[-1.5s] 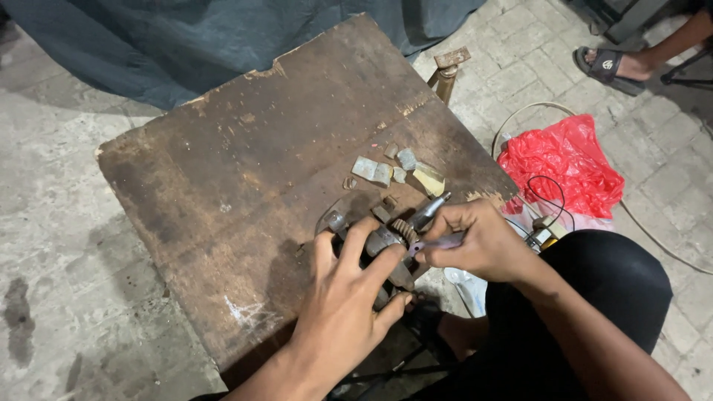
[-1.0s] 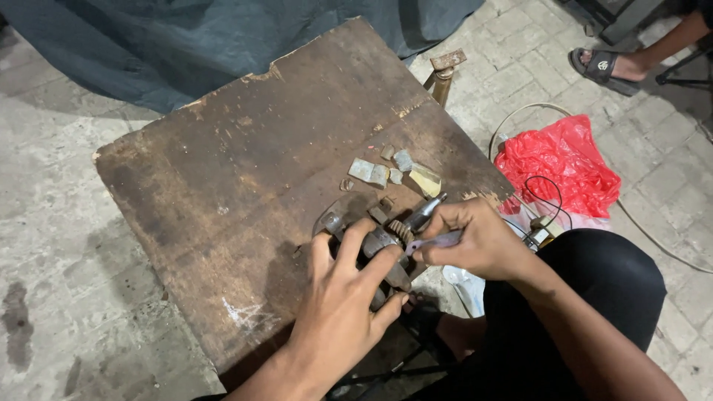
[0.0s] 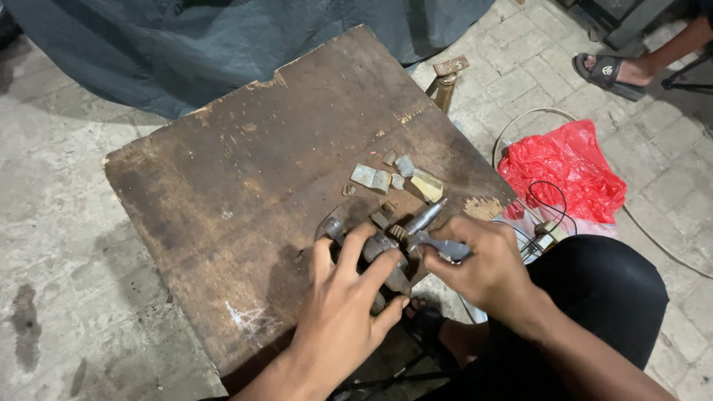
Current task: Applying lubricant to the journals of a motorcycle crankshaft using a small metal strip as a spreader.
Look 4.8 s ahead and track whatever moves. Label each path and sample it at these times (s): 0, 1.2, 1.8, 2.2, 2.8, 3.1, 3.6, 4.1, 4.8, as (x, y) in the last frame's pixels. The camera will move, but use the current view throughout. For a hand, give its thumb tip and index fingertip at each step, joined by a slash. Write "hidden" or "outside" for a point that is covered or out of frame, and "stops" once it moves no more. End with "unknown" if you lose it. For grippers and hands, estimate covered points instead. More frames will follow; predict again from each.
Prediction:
motorcycle crankshaft: (379, 250) (383, 254) (385, 252) (387, 261) (391, 267) (389, 263) (389, 265) (392, 268) (383, 264)
small metal strip: (442, 245) (438, 256) (439, 245) (444, 244) (456, 239) (448, 249) (446, 253) (473, 229) (443, 260)
left hand: (398, 300)/(400, 252) (403, 300)/(388, 237) (405, 307)/(393, 251) (407, 315)/(398, 257) (407, 316)/(400, 260) (408, 318)/(402, 262) (410, 320)/(404, 264) (410, 321)/(404, 264) (405, 316)/(400, 259)
right hand: (432, 257)/(437, 246) (425, 267)/(433, 257) (429, 264)/(425, 253) (432, 262)/(429, 256) (445, 255)/(442, 249) (435, 267)/(432, 262) (434, 271)/(432, 269) (456, 244)/(457, 234) (433, 271)/(438, 258)

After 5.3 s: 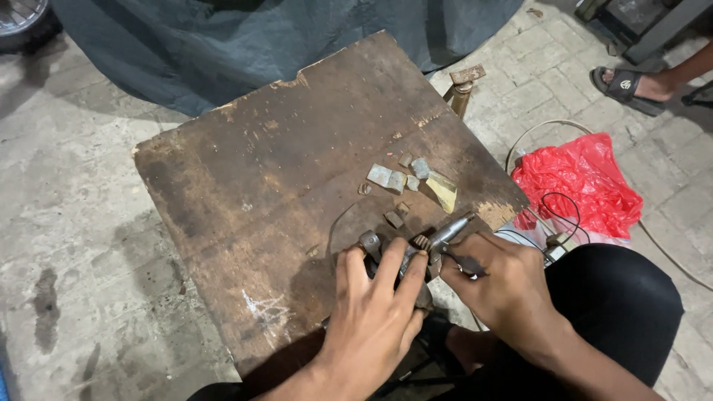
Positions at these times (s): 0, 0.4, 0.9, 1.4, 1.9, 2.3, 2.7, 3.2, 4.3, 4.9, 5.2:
motorcycle crankshaft: (401, 261) (400, 261) (401, 261) (402, 258) (404, 259) (406, 257) (404, 257) (400, 249) (393, 243) (397, 247) (397, 249)
small metal strip: (459, 260) (456, 270) (459, 270) (461, 266) (472, 257) (477, 243) (493, 222) (484, 211) (480, 204) (468, 218) (478, 212)
left hand: (420, 312)/(420, 256) (418, 314)/(419, 256) (416, 313)/(419, 255) (420, 312)/(419, 253) (422, 309)/(417, 252) (424, 310)/(419, 249) (423, 292)/(405, 228) (419, 273)/(396, 220) (384, 230)/(380, 204) (389, 239)/(380, 209) (397, 249)/(383, 211)
right hand: (449, 267)/(457, 261) (449, 274)/(453, 267) (448, 275)/(453, 266) (450, 273)/(455, 269) (462, 272)/(464, 250) (464, 250)/(462, 246) (476, 223)/(478, 219) (467, 213)/(459, 208) (461, 207)/(472, 212) (436, 227)/(450, 231) (452, 219)/(462, 220)

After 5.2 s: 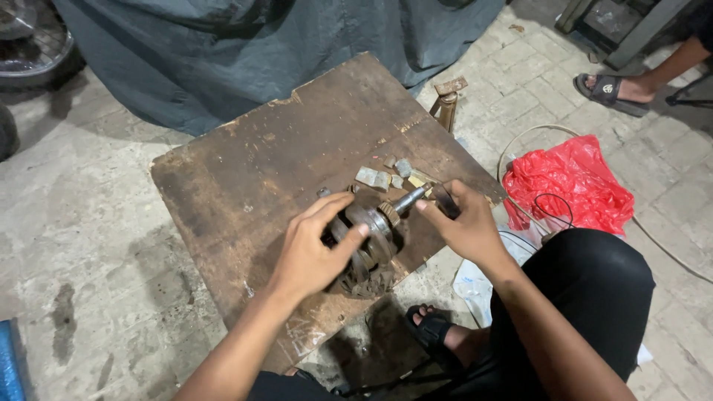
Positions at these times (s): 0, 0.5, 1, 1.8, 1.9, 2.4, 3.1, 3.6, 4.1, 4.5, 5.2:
small metal strip: (442, 199) (423, 227) (421, 225) (422, 217) (423, 222) (419, 224) (419, 222) (411, 229) (419, 219) stops
left hand: (365, 229)/(354, 199) (382, 263)/(360, 200) stops
right hand: (419, 207)/(430, 208) (423, 231)/(418, 223) (416, 235)/(410, 218) (420, 225)/(418, 210) (419, 233)/(413, 217) (414, 233)/(414, 221) (415, 231)/(412, 219) (410, 238)/(405, 226) (417, 229)/(411, 215) stops

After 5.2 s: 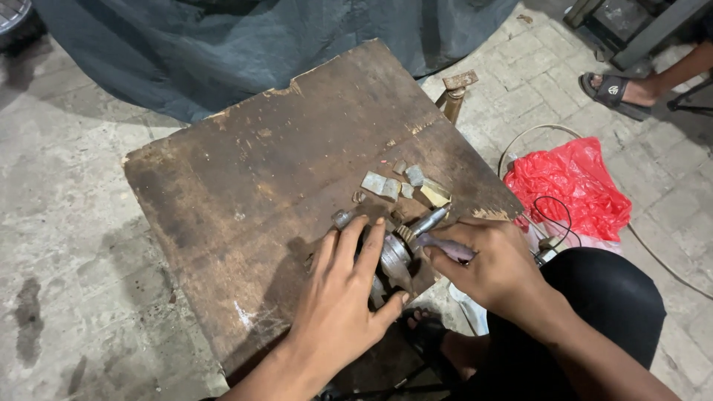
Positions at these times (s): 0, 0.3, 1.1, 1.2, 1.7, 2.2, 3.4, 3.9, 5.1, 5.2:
motorcycle crankshaft: (389, 255) (388, 252) (388, 256) (388, 259) (387, 257) (380, 267) (387, 259) (377, 259) (393, 258) (393, 256)
small metal strip: (447, 247) (441, 248) (450, 249) (454, 241) (483, 202) (472, 213) (448, 215) (430, 213) (462, 204) (459, 207)
left hand: (400, 295)/(377, 224) (401, 295)/(378, 224) (401, 300)/(381, 228) (401, 301)/(382, 228) (392, 263)/(374, 218) (340, 235)/(337, 198) (422, 288)/(371, 213) (393, 298)/(362, 224) (399, 292)/(388, 223) (404, 292)/(390, 227)
right hand: (438, 255)/(435, 241) (436, 258)/(433, 240) (442, 263)/(433, 245) (448, 252)/(438, 234) (471, 214)/(466, 205) (448, 221)/(447, 204) (429, 210)/(434, 229) (402, 208)/(413, 221) (462, 203)/(457, 234) (461, 222)/(453, 238)

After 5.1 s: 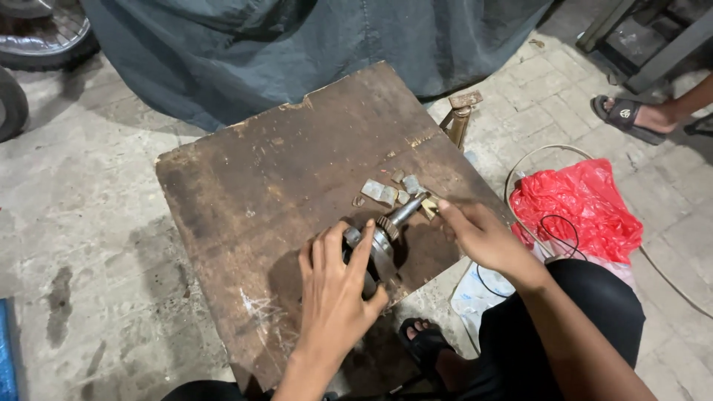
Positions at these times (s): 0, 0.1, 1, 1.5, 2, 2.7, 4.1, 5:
motorcycle crankshaft: (373, 253) (374, 251) (371, 240) stops
small metal strip: (440, 208) (437, 211) (410, 235) (415, 234) (409, 233) stops
left hand: (378, 285)/(370, 221) (382, 285)/(371, 224) (389, 292)/(369, 223) (389, 292)/(370, 226) (389, 291)/(369, 226) (388, 295)/(369, 227) (375, 301)/(376, 238) (372, 299)/(379, 241)
right hand: (439, 207)/(436, 236) (437, 224)/(432, 240) (407, 247)/(405, 230) (409, 243)/(413, 233) (412, 238)/(405, 231) (401, 246)/(402, 232) (408, 244)/(409, 237) (406, 242)/(407, 237)

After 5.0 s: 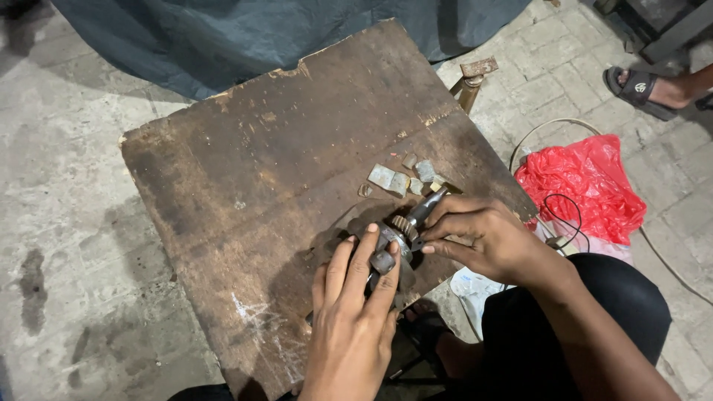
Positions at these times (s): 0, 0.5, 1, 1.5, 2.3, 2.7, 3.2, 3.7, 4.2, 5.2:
small metal strip: (429, 243) (428, 241) (439, 241) (429, 246) (443, 222) (464, 221) (430, 244) (427, 240) (447, 220) (452, 216)
left hand: (388, 317)/(397, 253) (386, 316)/(398, 254) (386, 315)/(396, 251) (389, 313)/(391, 241) (392, 311)/(390, 239) (392, 308)/(389, 234) (385, 293)/(375, 213) (383, 292)/(369, 211) (384, 294)/(372, 213) (372, 283)/(354, 203)
right hand: (429, 254)/(429, 247) (430, 248)/(425, 243) (440, 253)/(435, 243) (427, 258)/(427, 248) (439, 233)/(444, 221) (451, 235)/(450, 217) (428, 256)/(423, 242) (415, 254)/(419, 233) (432, 231)/(437, 219) (435, 220)/(440, 216)

